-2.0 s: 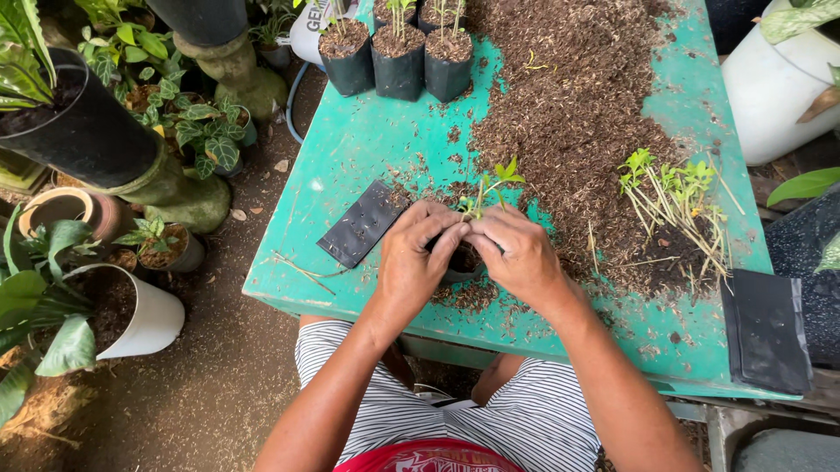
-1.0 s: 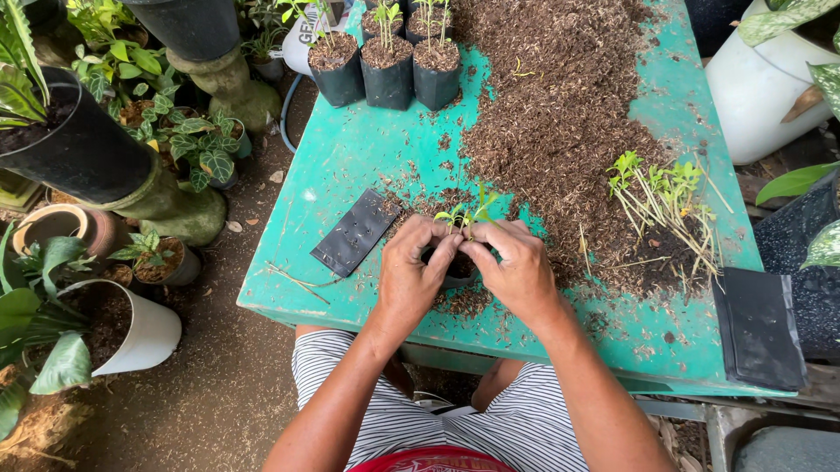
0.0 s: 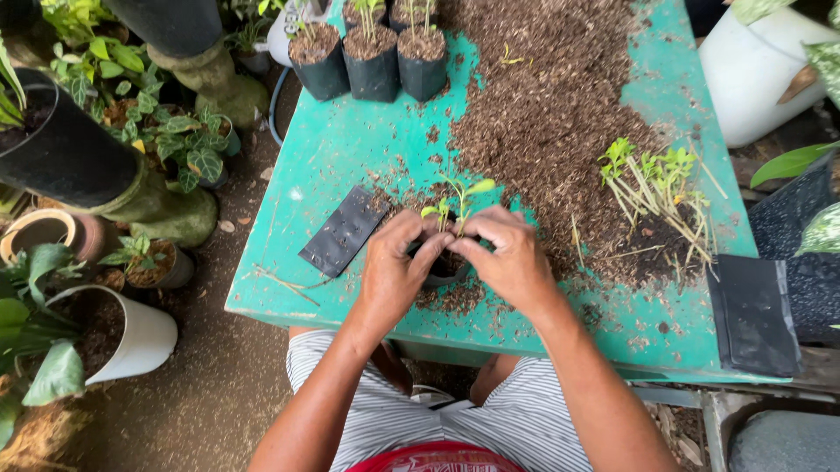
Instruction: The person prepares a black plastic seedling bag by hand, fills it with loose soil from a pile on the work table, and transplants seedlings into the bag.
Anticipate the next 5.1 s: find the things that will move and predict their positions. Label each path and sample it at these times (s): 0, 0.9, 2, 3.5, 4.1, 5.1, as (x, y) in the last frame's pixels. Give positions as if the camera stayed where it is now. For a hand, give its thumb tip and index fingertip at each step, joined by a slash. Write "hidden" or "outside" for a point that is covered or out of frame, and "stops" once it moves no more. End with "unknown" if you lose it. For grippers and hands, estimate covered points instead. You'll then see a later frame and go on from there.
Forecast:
single thin green seedling: hidden hidden hidden (492, 269) (526, 249) (526, 249)
right hand: (458, 237)/(456, 235) (449, 242)/(449, 246) (520, 208)/(519, 174) (509, 232)/(500, 227) (507, 251)/(508, 255) (501, 225)/(462, 236)

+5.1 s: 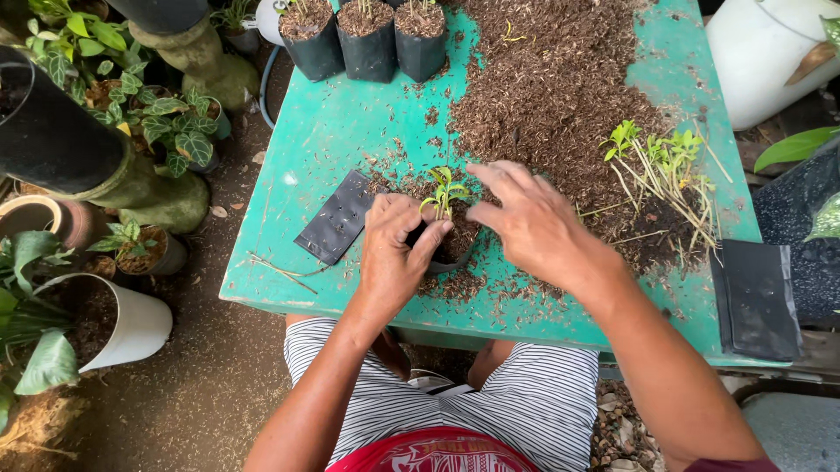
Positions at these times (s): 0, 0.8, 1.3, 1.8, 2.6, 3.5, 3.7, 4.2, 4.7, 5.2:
right hand: (507, 207)/(466, 219) (524, 191)/(488, 194) (523, 250)/(504, 221) (522, 232)/(508, 228) (491, 243)/(446, 252) (500, 215)/(467, 221) (465, 222)/(449, 213) (448, 211)/(453, 219) stops

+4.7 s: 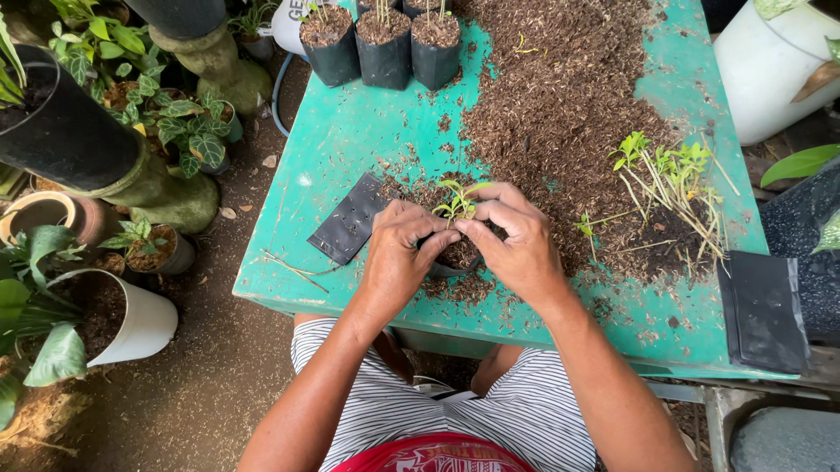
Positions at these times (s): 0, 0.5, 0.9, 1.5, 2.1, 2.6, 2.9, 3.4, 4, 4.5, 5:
black plastic seedling bag with soil: (454, 252) (454, 252) (454, 252) (454, 252) (457, 228) (456, 230) (451, 228) (451, 229) (452, 230) stops
small bunch of green seedlings: (458, 202) (461, 198) (454, 184) stops
left hand: (460, 234)/(458, 232) (460, 236)/(457, 227) (435, 250)/(428, 219) (453, 271)/(418, 212) (427, 217)/(416, 186) (431, 201)/(421, 207) (421, 200)/(414, 203) (419, 200)/(416, 204) (442, 199)/(439, 183) (429, 197)/(434, 187) (428, 211)/(432, 197)
right hand: (463, 219)/(470, 228) (465, 219)/(471, 224) (552, 246)/(553, 212) (535, 216)/(528, 207) (521, 212)/(511, 206) (484, 171)/(467, 159) (455, 183)/(435, 170) (438, 202)/(439, 191) (464, 179)/(457, 174) (476, 184)/(469, 191) (525, 210)/(482, 219)

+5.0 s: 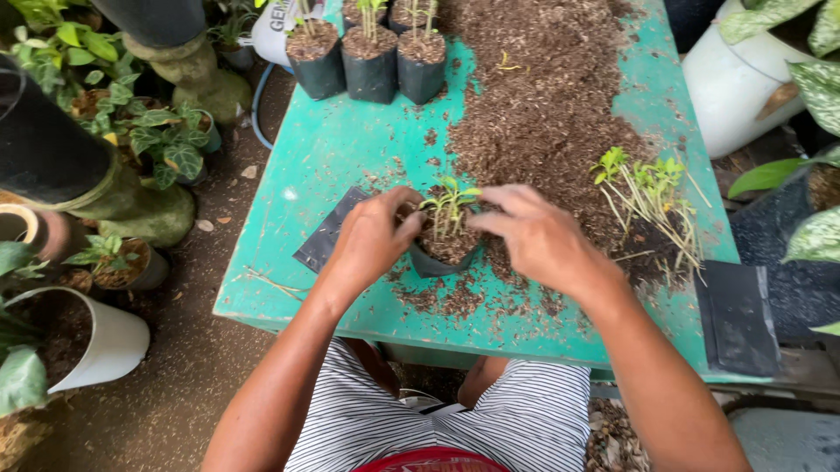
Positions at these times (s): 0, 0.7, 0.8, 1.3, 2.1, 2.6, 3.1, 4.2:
black plastic seedling bag with soil: (446, 244) (446, 238) (446, 238) (446, 238) (448, 227) stops
single thin green seedling: hidden (543, 236) (562, 223) hidden hidden hidden hidden hidden
left hand: (418, 221)/(421, 206) (392, 268)/(388, 256) (400, 273)/(395, 258) (433, 281)/(401, 230) (438, 258)/(444, 242) (432, 253)/(432, 254) (458, 253)/(455, 231) (449, 261)/(427, 228)
right hand: (514, 218)/(472, 228) (560, 251)/(569, 260) (575, 248)/(584, 252) (545, 225)/(543, 203) (498, 236)/(483, 218) (476, 241)/(446, 235) (514, 230)/(471, 221) (506, 242)/(448, 229)

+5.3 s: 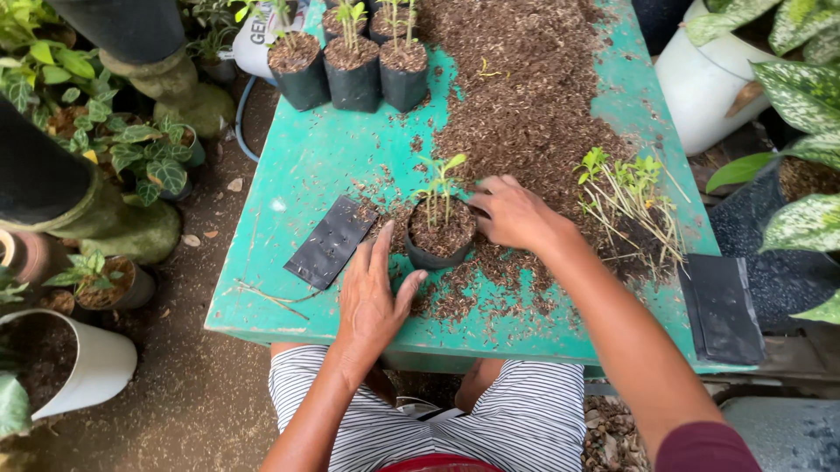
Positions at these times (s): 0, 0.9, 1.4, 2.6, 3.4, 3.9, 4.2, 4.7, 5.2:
black plastic seedling bag with soil: (440, 235) (438, 238) (438, 237) (443, 242) (446, 245) (450, 242) (449, 241) (455, 249) (447, 247)
left hand: (425, 270)/(390, 218) (409, 209)/(405, 214) (423, 202)/(424, 207) (439, 202)/(441, 187) (456, 205)/(470, 195) (460, 200)/(470, 203) (461, 211)/(473, 205) (451, 204)/(462, 209) (436, 212)/(457, 203)
right hand: (477, 218)/(471, 203) (440, 191)/(426, 177) (452, 198)/(445, 187) (464, 185)/(454, 187) (465, 191)/(473, 213) (481, 207)/(483, 218) (475, 199)/(475, 217) (485, 206)/(484, 218) (471, 197)/(467, 211)

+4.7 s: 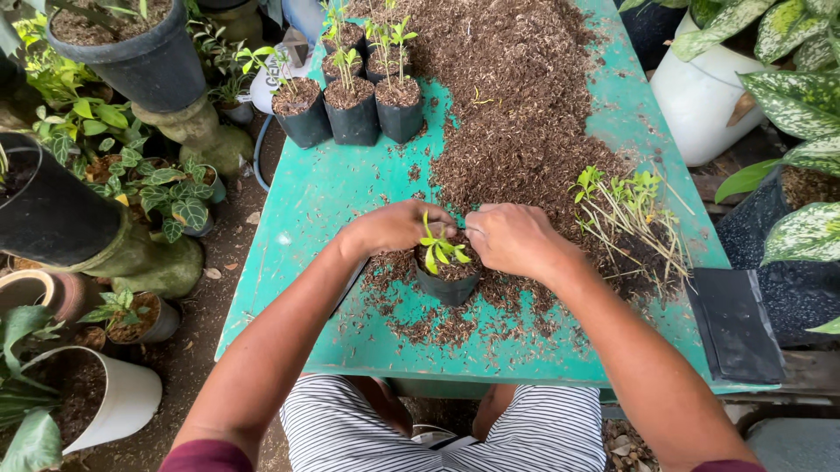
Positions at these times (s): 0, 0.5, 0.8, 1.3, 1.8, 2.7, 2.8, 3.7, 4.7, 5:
left hand: (444, 228)/(455, 233) (432, 237)/(452, 227) (441, 232)/(448, 236) (432, 230)/(448, 232) (448, 241)/(463, 234) (441, 242)/(465, 224) (420, 238)/(447, 214) (437, 242)/(447, 225) (440, 234)/(456, 227) (455, 246)/(468, 236)
right hand: (476, 229)/(477, 241) (461, 221)/(459, 235) (476, 242)/(472, 241) (465, 228)/(457, 229) (462, 228)/(454, 236) (458, 226)/(454, 237) (459, 226)/(458, 238) (460, 224)/(459, 230) (466, 244)/(477, 258) (467, 231)/(467, 243)

